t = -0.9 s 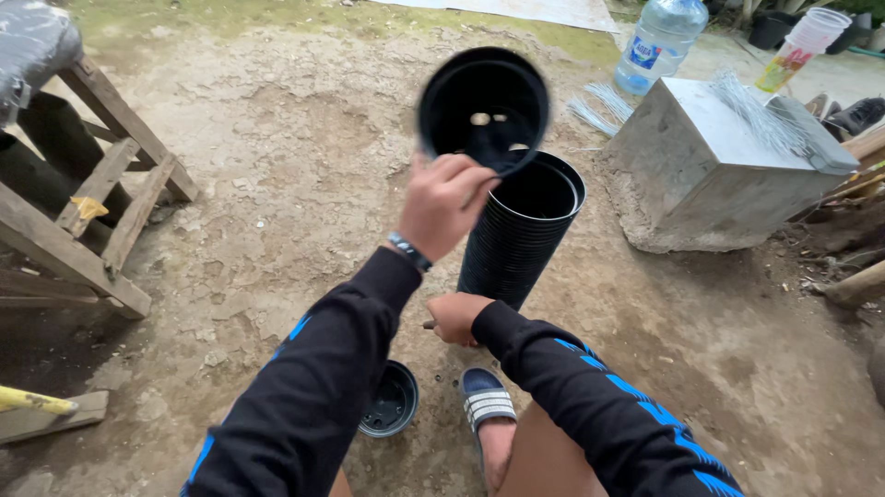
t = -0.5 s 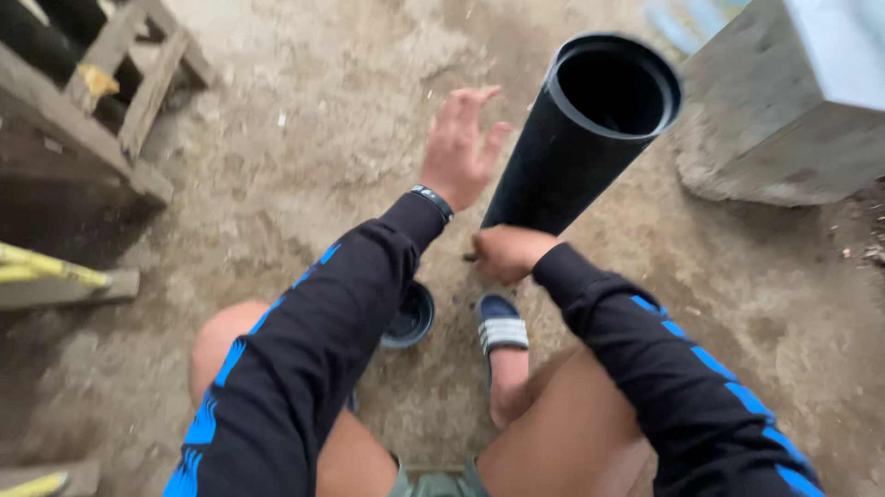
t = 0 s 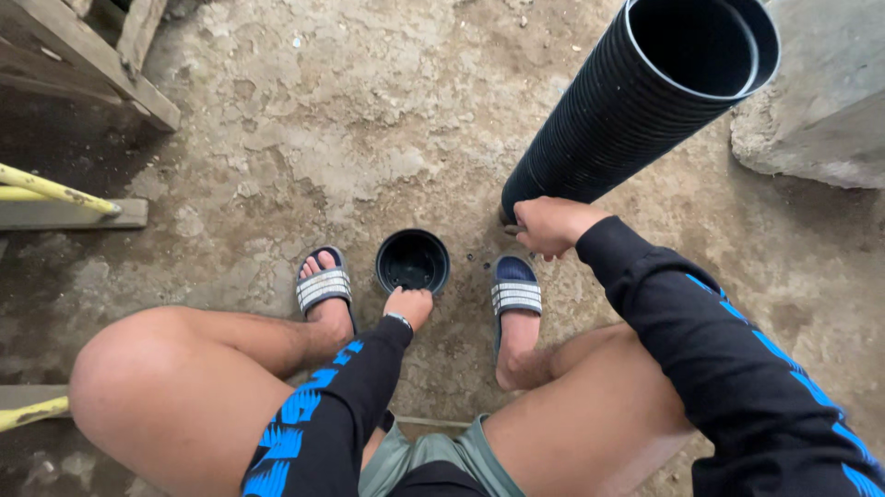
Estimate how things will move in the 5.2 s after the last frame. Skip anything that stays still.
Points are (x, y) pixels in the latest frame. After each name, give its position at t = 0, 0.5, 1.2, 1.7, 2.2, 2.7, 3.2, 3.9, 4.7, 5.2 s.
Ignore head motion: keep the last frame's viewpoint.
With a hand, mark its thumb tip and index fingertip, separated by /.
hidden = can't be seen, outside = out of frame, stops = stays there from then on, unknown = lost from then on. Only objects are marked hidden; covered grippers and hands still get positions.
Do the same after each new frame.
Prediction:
black plastic plant pot: (412, 262) (414, 261) (415, 266) (433, 269) (476, 129) (498, 103) (499, 95) (500, 91) outside outside
small metal hand tool: (510, 229) (496, 221) (495, 218) (494, 205) (513, 128) (522, 94) (520, 89) (520, 92) (522, 67) (518, 86)
left hand: (425, 300)/(422, 300) (421, 297)/(420, 300) (424, 303)/(422, 306) (444, 272)/(443, 261) (475, 135)/(468, 124) (495, 80)/(491, 75) (500, 77)/(496, 74) (501, 75)/(499, 70) (511, 66)/(508, 69) (503, 63)/(502, 60)
right hand: (520, 235)/(528, 232) (509, 227)/(524, 232) (508, 223)/(521, 222) (496, 213)/(505, 203) (497, 136)/(501, 131) (518, 109)/(528, 59) (511, 100)/(519, 58) (513, 100)/(522, 57) (519, 77)/(527, 62) (502, 84)/(527, 68)

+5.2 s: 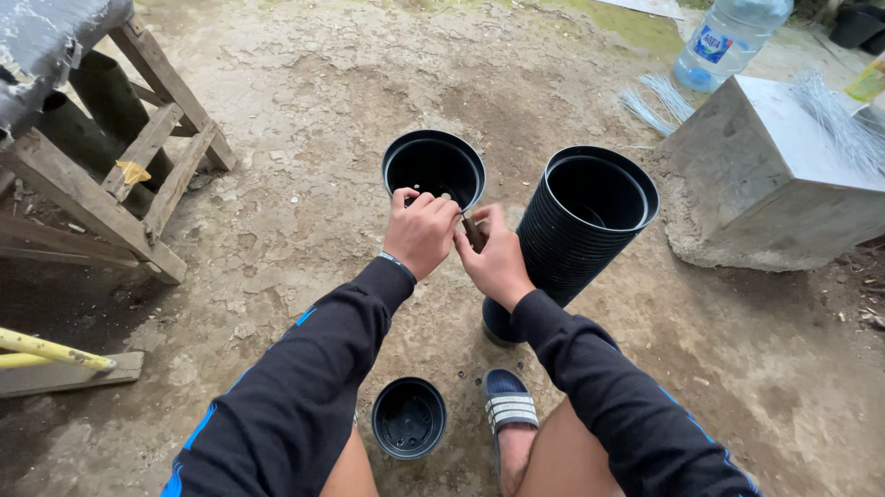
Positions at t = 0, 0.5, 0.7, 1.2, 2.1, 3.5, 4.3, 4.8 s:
black plastic plant pot: (433, 174) (424, 186) (382, 183) (443, 257) (437, 250) (434, 225) (434, 214) (434, 186)
small metal hand tool: (472, 232) (458, 225) (456, 252) (475, 248) (486, 249) (468, 232) (465, 235) (463, 223)
left hand: (456, 218)/(455, 215) (449, 215)/(442, 216) (420, 198)/(417, 203) (453, 248)/(451, 244) (392, 242)/(397, 237) (447, 221)/(443, 216) (452, 225)/(446, 222) (453, 224)/(451, 221)
right hand: (458, 232)/(476, 218) (457, 226)/(464, 234) (452, 253)/(461, 256) (456, 254)/(458, 247) (471, 254)/(472, 236) (463, 239)/(465, 200) (459, 241)/(464, 202) (457, 233)/(465, 214)

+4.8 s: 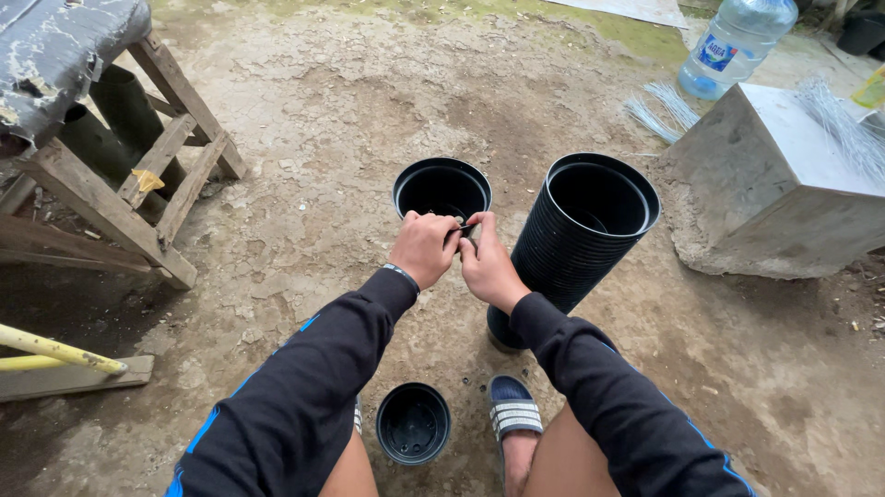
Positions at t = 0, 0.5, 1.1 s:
black plastic plant pot: (441, 197) (453, 219) (422, 237)
small metal hand tool: (469, 233) (487, 247) (491, 254)
left hand: (459, 234)/(457, 232) (411, 242)/(418, 223) (397, 240)/(396, 237)
right hand: (463, 242)/(470, 225) (477, 251)/(489, 215) (483, 252)/(493, 244)

